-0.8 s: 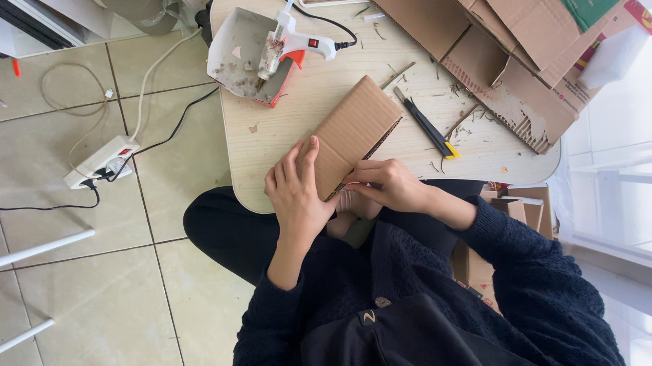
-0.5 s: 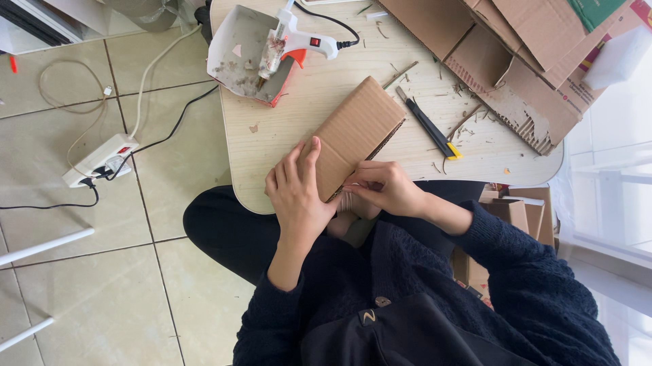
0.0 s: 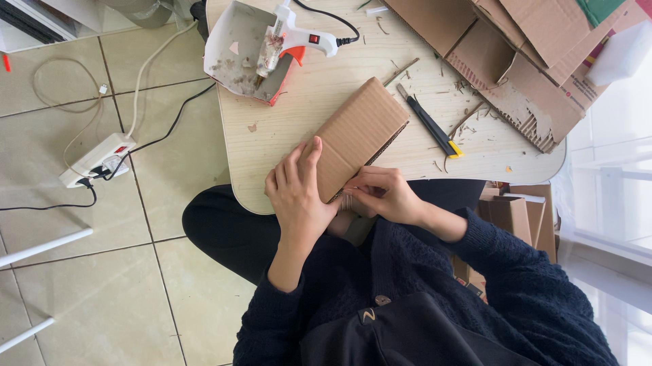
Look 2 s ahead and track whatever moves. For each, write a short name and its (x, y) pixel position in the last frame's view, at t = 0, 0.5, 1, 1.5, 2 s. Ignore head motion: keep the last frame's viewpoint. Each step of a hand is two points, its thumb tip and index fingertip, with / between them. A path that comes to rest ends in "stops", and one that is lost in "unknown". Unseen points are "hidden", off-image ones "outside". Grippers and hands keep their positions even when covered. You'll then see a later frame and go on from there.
right hand: (348, 191)/(343, 189) (345, 200)/(348, 199) (381, 176)/(388, 170) (356, 184)/(356, 177) (346, 192)/(345, 189)

